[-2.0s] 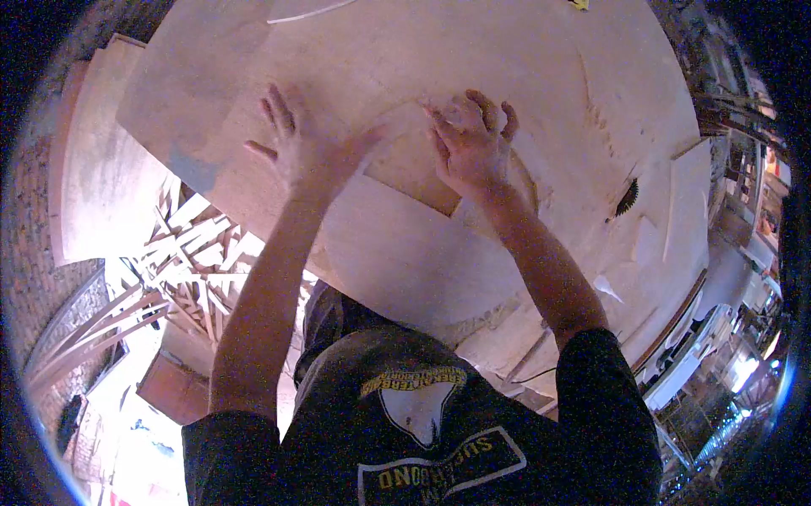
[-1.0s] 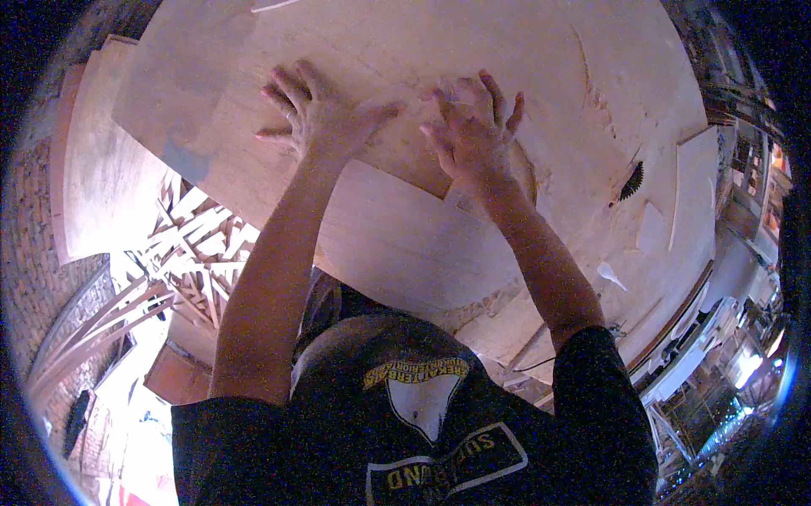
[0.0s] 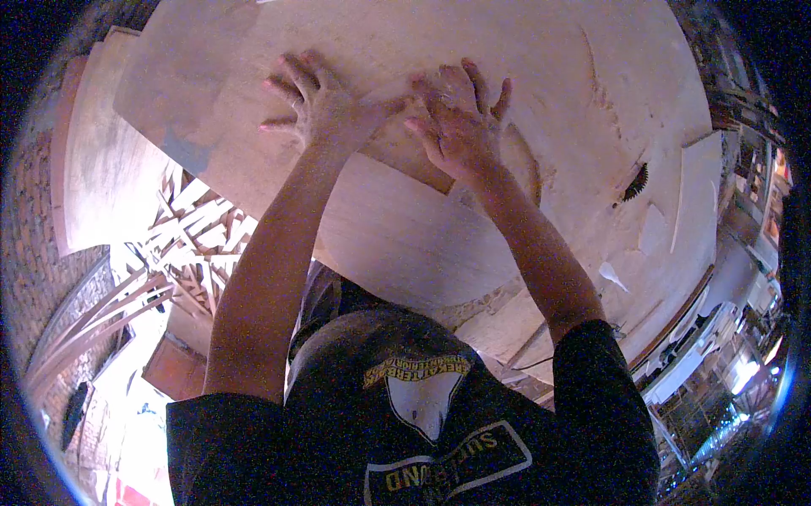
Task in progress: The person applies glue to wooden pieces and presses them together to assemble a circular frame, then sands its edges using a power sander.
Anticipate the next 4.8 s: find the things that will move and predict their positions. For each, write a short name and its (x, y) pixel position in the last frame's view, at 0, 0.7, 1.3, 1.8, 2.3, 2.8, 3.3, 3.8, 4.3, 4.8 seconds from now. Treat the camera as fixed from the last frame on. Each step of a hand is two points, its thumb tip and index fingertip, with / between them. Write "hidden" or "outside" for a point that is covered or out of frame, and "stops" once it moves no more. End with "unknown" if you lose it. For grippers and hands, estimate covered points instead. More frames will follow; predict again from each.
round plywood frame with two cutouts: (431, 190) (428, 190) (433, 188) (412, 185) (449, 205) (435, 197) (440, 201) hidden hidden hidden
small white glue bottle: (610, 273) (610, 273) (610, 273) (610, 273) (589, 251) (526, 217) (528, 217) (527, 213) (529, 215) (532, 218)
right hand: (409, 120)/(418, 82) (440, 120)/(451, 84) (423, 135)/(433, 102) (594, 285)/(599, 295) (577, 248)/(573, 249) (512, 226)/(513, 224) (516, 221)/(518, 218) (514, 218)/(518, 214) (517, 220)/(520, 219) (520, 223)/(521, 219)

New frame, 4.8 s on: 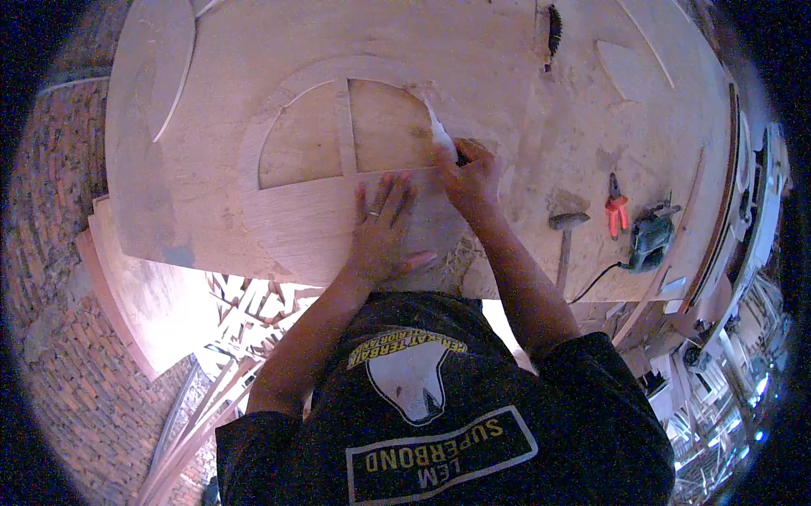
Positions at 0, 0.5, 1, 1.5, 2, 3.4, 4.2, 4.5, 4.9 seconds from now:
round plywood frame with two cutouts: hidden (351, 177) (352, 177) (353, 178) (354, 179) (341, 180) (323, 190) stops
small white glue bottle: (442, 138) (450, 138) (458, 140) (460, 140) (411, 136) (383, 134) (284, 148) (285, 143) (298, 140)
right hand: (439, 150)/(445, 146) (447, 152)/(454, 148) (454, 152)/(459, 153) (456, 148)/(461, 151) (414, 150)/(423, 149) (384, 144)/(399, 146) (289, 156)/(307, 154) (293, 151)/(310, 148) (302, 150)/(319, 148)

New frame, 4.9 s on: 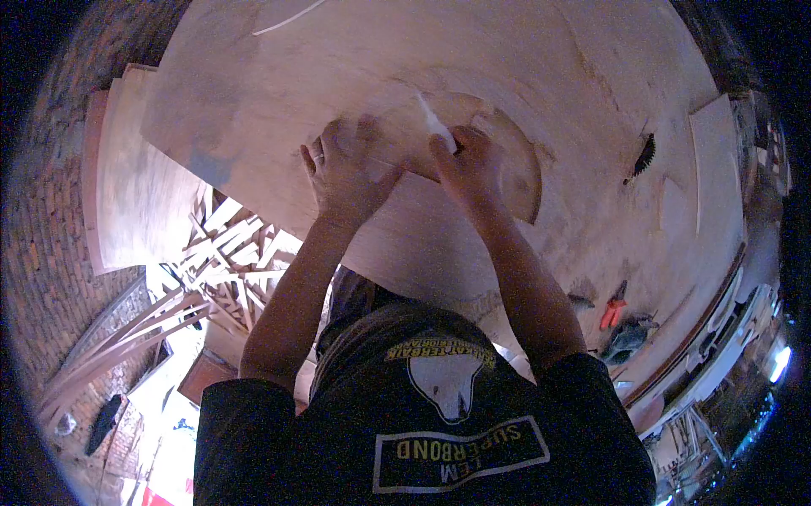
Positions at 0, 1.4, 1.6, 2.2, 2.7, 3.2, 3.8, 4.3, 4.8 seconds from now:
round plywood frame with two cutouts: (428, 185) (447, 191) (449, 192) (458, 203) (447, 194) (449, 193) (430, 131) (389, 99) (383, 97)
small white glue bottle: (438, 128) (511, 157) (575, 214) (595, 257) stops
left hand: (400, 166)/(368, 114) (417, 218)/(392, 147) (418, 278)/(426, 199) (436, 261)/(432, 181) (428, 239)/(423, 172) (376, 238)/(386, 173) (323, 232)/(291, 176) (377, 200)/(353, 143) (287, 126)/(267, 119)
right hand: (435, 139)/(446, 145) (499, 172)/(497, 178) (559, 220)/(560, 216) (587, 253)/(594, 257) (535, 278)/(557, 269) (471, 277)/(496, 275) (456, 239)/(474, 235) (470, 280)/(478, 274) (403, 246)/(423, 212)

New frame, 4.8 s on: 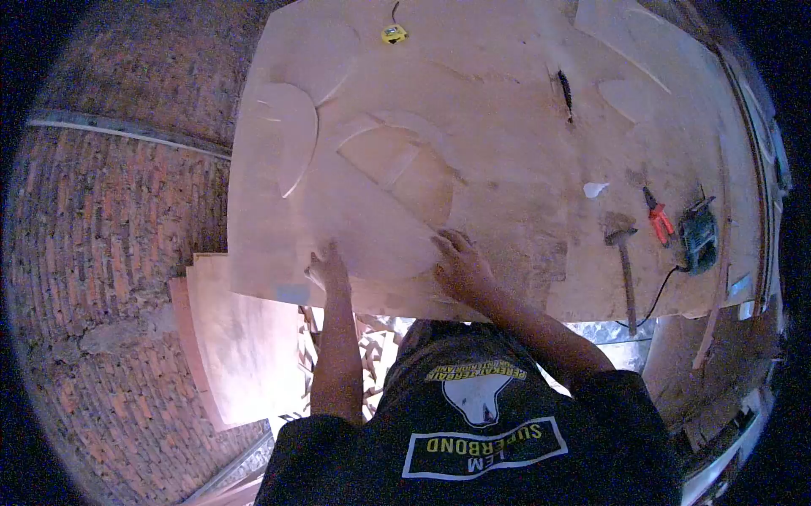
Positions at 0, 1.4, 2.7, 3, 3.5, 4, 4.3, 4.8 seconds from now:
round plywood frame with two cutouts: (378, 192) (358, 168) (551, 170) (653, 306) (666, 471) (671, 484) (681, 484) (685, 483)
small white glue bottle: (594, 188) (594, 188) (574, 445) (544, 490) outside outside outside hidden
left hand: (337, 242)/(323, 246) (265, 240)/(272, 225) (392, 176)/(394, 157) (580, 281)/(577, 255) (670, 466)/(680, 444) (684, 475)/(690, 464) (693, 477)/(696, 468) (691, 487)/(698, 467)
right hand: (437, 270)/(434, 239) (520, 266)/(532, 256) (573, 437)/(570, 436) (549, 482)/(542, 480) outside outside outside outside

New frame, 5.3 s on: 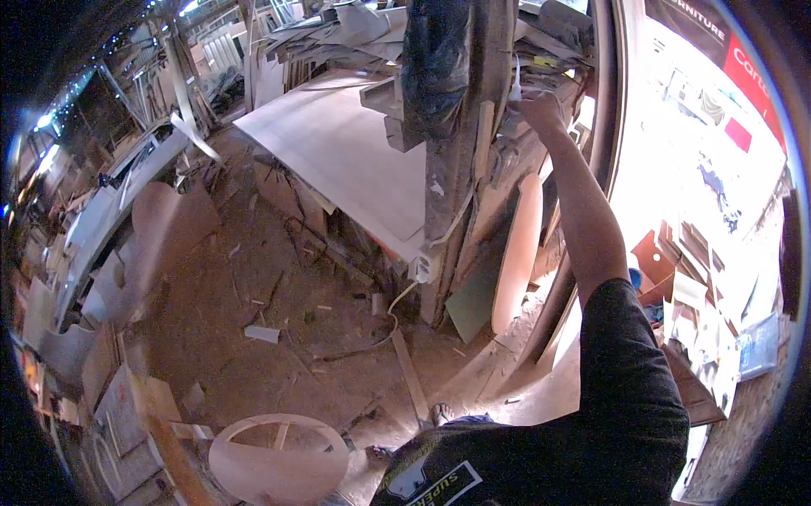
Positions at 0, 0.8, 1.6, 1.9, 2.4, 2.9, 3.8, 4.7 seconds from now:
round plywood frame with two cutouts: (279, 458) (232, 453) (142, 461) (133, 460) (104, 383) (97, 348) (118, 355) (152, 360)
left hand: (252, 450)/(247, 453) (230, 491)/(230, 486) (161, 502)/(161, 498) (150, 490)/(153, 491) (110, 413)/(111, 416) (101, 383)/(103, 383) (129, 374)/(128, 376) (159, 359)/(158, 360)
right hand: (509, 103)/(517, 103) (390, 265)/(394, 254) (151, 307)/(153, 301) (166, 294)/(167, 290) (150, 307)/(151, 304) (216, 294)/(222, 291) (149, 308)/(148, 306) (161, 353)/(163, 354)

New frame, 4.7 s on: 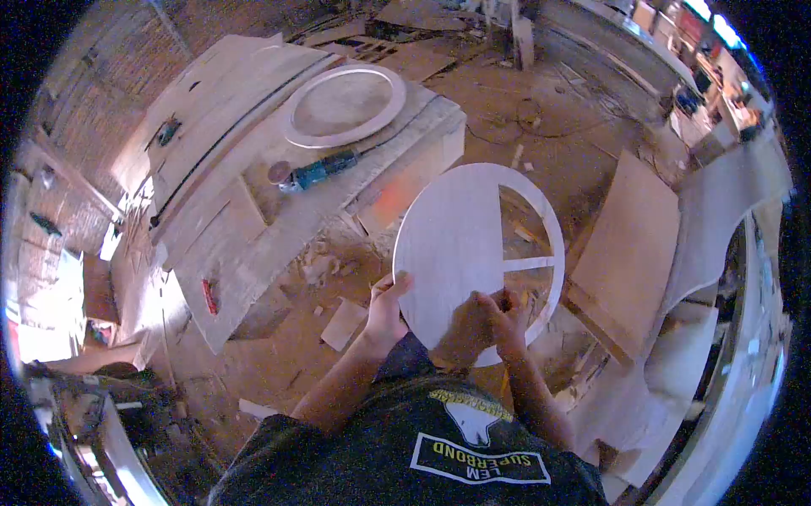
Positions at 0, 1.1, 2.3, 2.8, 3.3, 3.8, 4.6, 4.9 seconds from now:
round plywood frame with two cutouts: (479, 263) (376, 131) (306, 181) (231, 246) (214, 278) (221, 355) (181, 351) (171, 390)
left hand: (412, 278)/(415, 275) (351, 215)/(356, 212) (300, 275)/(296, 276) (263, 340)/(256, 330) (255, 368)/(246, 355) (257, 412)/(244, 401) (233, 440)/(222, 427) (229, 468)/(216, 448)
right hand: (484, 297)/(487, 299) (419, 133)/(409, 119) (362, 74)/(354, 52) outside (604, 3)/outside outside (424, 109)/(430, 107) (360, 226)/(348, 219)

